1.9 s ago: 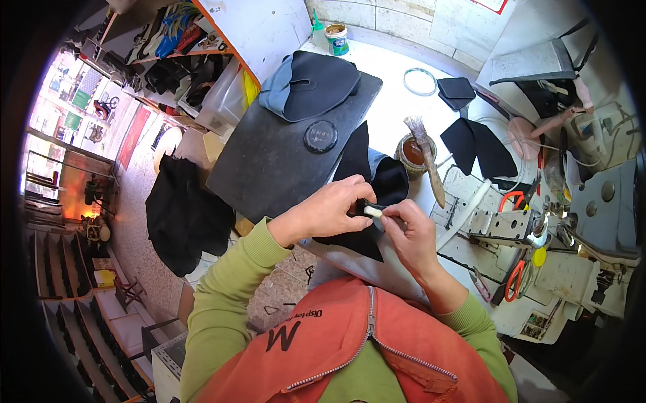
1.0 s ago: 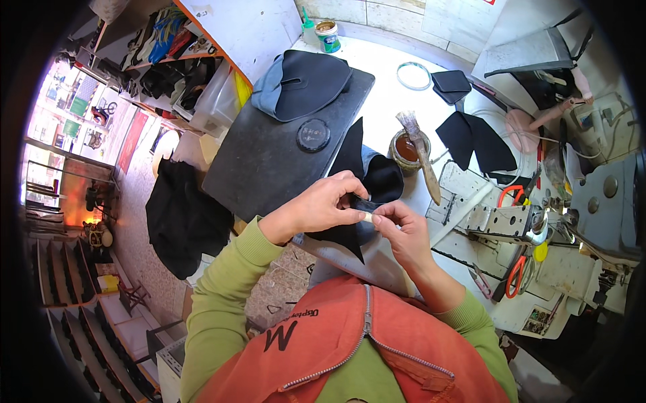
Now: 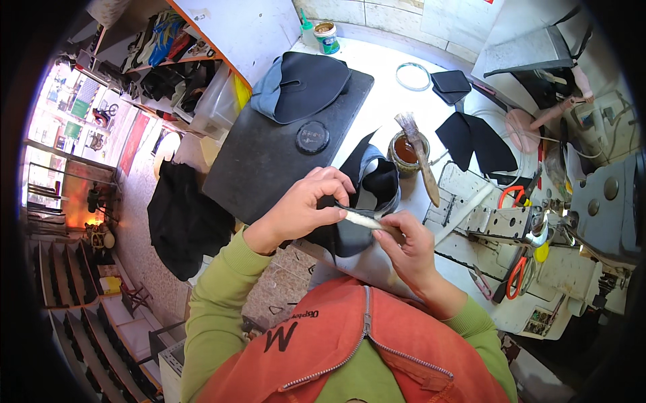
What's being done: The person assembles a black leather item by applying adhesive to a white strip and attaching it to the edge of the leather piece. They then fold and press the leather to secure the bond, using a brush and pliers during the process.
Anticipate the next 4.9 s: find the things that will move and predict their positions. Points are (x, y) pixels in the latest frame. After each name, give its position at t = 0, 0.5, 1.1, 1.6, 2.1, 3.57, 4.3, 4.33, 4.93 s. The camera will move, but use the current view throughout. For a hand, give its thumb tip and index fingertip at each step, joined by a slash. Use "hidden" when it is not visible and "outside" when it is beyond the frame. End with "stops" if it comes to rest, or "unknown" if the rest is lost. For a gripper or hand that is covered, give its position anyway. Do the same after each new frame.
black leather shoe upper with blue-grey lining: (358, 196) (342, 239) (339, 255) (335, 263) (330, 270) (301, 252) (305, 241) (304, 240) (305, 201)
white foam strip: (363, 221) (354, 235) (359, 244) (354, 256) (354, 259) (303, 254) (305, 243) (305, 241) (308, 237)
left hand: (345, 215)/(339, 208) (331, 239)/(328, 232) (354, 253)/(358, 229) (343, 266)/(351, 251) (348, 278)/(331, 261) (292, 270)/(282, 258) (298, 255)/(295, 246) (297, 254)/(293, 245) (292, 243)/(305, 223)
right hand: (375, 233)/(383, 222) (378, 235)/(384, 225) (365, 247)/(370, 238) (370, 254)/(373, 241) (365, 259)/(371, 247) (315, 249)/(316, 240) (307, 245)/(314, 238) (308, 244)/(316, 236) (317, 239)/(326, 234)

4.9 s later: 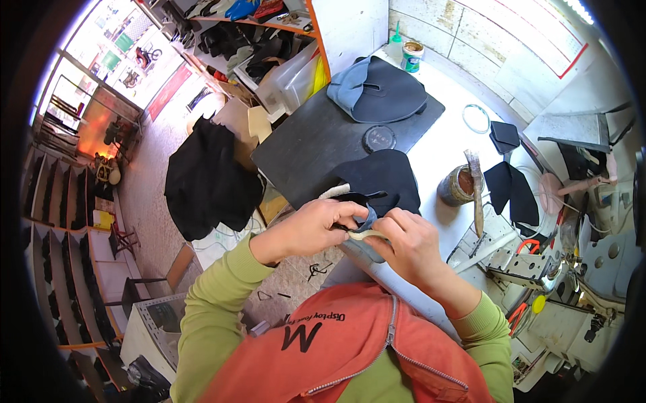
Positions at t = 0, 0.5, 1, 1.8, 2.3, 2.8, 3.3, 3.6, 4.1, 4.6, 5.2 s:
black leather shoe upper with blue-grey lining: (371, 199) (366, 195) (360, 194) (357, 197) (354, 195) (353, 196) (361, 196) (373, 196) (372, 189) (365, 175) (382, 161)
white foam strip: (363, 234) (361, 234) (354, 229) (343, 223) (333, 223) (328, 218) (323, 185) (329, 188) (362, 196) (331, 171) (351, 183)
small white foam offcut: hidden hidden hidden hidden hidden hidden (400, 226) (403, 220) (407, 210) (410, 201) (406, 233)
left hand: (345, 235)/(363, 220) (350, 239)/(360, 221) (340, 243)/(353, 217) (340, 230)/(343, 224) (335, 228)/(334, 223) (331, 220)/(326, 217) (342, 205)/(339, 203) (361, 217)/(353, 213) (370, 210)/(369, 196) (341, 199)/(339, 145) (396, 228)/(401, 201)
right hand: (371, 238)/(384, 235) (366, 239)/(377, 233) (362, 230)/(366, 219) (352, 220)/(355, 212) (343, 226)/(348, 222) (338, 219)/(342, 214) (399, 236)/(400, 230) (431, 256)/(438, 239) (380, 230)/(384, 206) (416, 212)/(418, 193) (439, 235)/(430, 223)

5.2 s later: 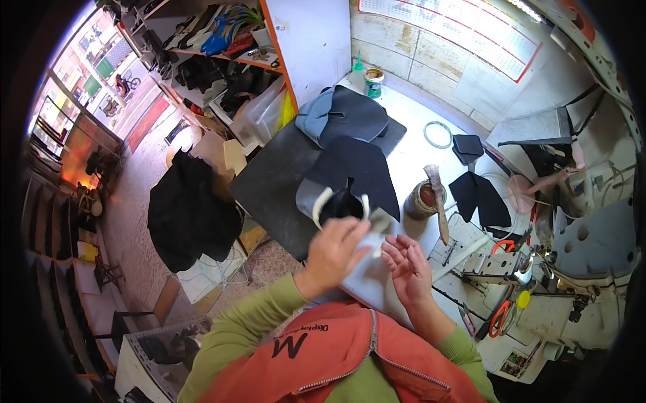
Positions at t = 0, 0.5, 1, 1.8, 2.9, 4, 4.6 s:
black leather shoe upper with blue-grey lining: (347, 184) (344, 191) (311, 199) (303, 210) (344, 203) (346, 211) (348, 221)
white foam strip: (320, 207) (325, 219) (340, 204) (327, 214) (354, 205) (369, 220) (381, 247)
wooden-handled glue brush: (439, 203) (439, 203) (439, 203) (439, 203) (471, 200) (461, 207) (429, 215)
small white foam offcut: (378, 249) (268, 262) hidden hidden hidden hidden hidden
left hand: (366, 245)/(367, 219) (264, 253)/(261, 255) (301, 238)/(299, 220) (279, 213)/(307, 204) (308, 186)/(333, 180) (326, 200)/(349, 191) (336, 226)/(353, 204)
right hand: (409, 247)/(399, 237) (332, 242)/(327, 225) (330, 221)/(330, 176) (331, 234)/(321, 177) (469, 204)/(471, 201) (507, 201)/(484, 209) (469, 205)/(454, 213)

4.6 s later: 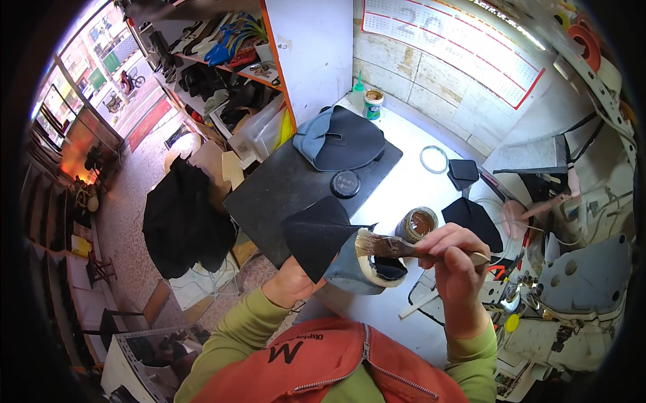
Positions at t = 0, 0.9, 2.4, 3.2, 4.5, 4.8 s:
black leather shoe upper with blue-grey lining: (338, 248) (322, 249) (340, 259) (346, 256) (336, 251) (343, 257)
white foam strip: (369, 274) (337, 257) (364, 265) (366, 248) (342, 232) (354, 235)
wooden-handled glue brush: (416, 250) (441, 233) (428, 269) (457, 217) (476, 222) (446, 234)
left hand: (326, 253)/(345, 231) (279, 246)/(318, 223) (325, 250)/(345, 230) (324, 264)/(342, 229) (314, 267)/(335, 224) (334, 261)/(341, 225)
right hand: (457, 241)/(441, 248) (444, 226)/(441, 231) (486, 238)/(460, 253) (512, 229)/(481, 223) (501, 225)/(487, 224) (454, 228)/(452, 233)

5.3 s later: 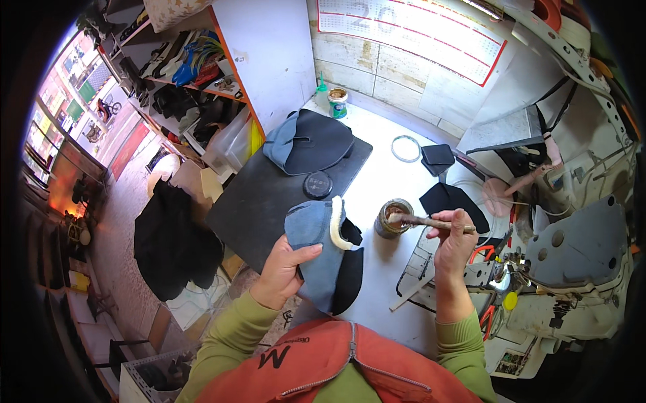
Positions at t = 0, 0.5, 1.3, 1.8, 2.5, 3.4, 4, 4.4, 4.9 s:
black leather shoe upper with blue-grey lining: (325, 254) (324, 252) (321, 265) (326, 260) (303, 217) (304, 240) (294, 240) (297, 235) (319, 218)
white foam strip: (336, 230) (348, 238) (347, 237) (352, 243) (305, 202) (331, 221) (335, 179) (335, 158) (358, 150)
wooden-handled glue brush: (429, 223) (402, 245) (409, 256) (413, 235) (405, 217) (392, 245) stops
left hand: (319, 248)/(321, 224) (327, 257)/(327, 225) (326, 244)/(334, 216) (332, 249)/(336, 216) (252, 212)/(295, 186) (290, 252)/(306, 225) (239, 219)/(261, 230) (213, 182)/(253, 195) (222, 137)/(264, 138)
right hand: (464, 209)/(443, 216) (461, 239)/(429, 238) (482, 231)/(448, 239) (480, 211)/(449, 218) (403, 240)/(398, 230) (343, 226)/(342, 224) (362, 174)/(358, 170) (368, 151)/(345, 138) (378, 114)/(347, 100)

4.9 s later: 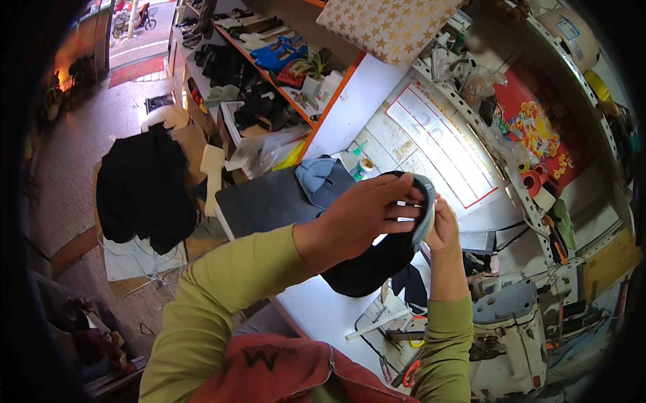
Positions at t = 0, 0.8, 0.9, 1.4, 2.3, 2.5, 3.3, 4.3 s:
black leather shoe upper with blue-grey lining: (384, 242) (410, 197) (405, 203) (408, 199) (398, 228) (362, 242) (330, 235) (311, 250)
white foam strip: (429, 217) (404, 130) (404, 135) hidden hidden (383, 181) (346, 213) (306, 264)
left hand: (402, 176)/(418, 191) (439, 140)/(448, 153) (429, 139)/(438, 149) (378, 199)/(385, 182) (395, 204)/(414, 195) (358, 234)/(363, 220) (319, 240)/(330, 240) (335, 202)/(335, 213)
right hand: (428, 202)/(417, 186) (438, 167)/(460, 152) (439, 153)/(448, 146) (457, 142)/(459, 138) (443, 175)/(454, 180) (383, 210)/(390, 217) (345, 254)/(351, 246) (341, 270)/(343, 266)

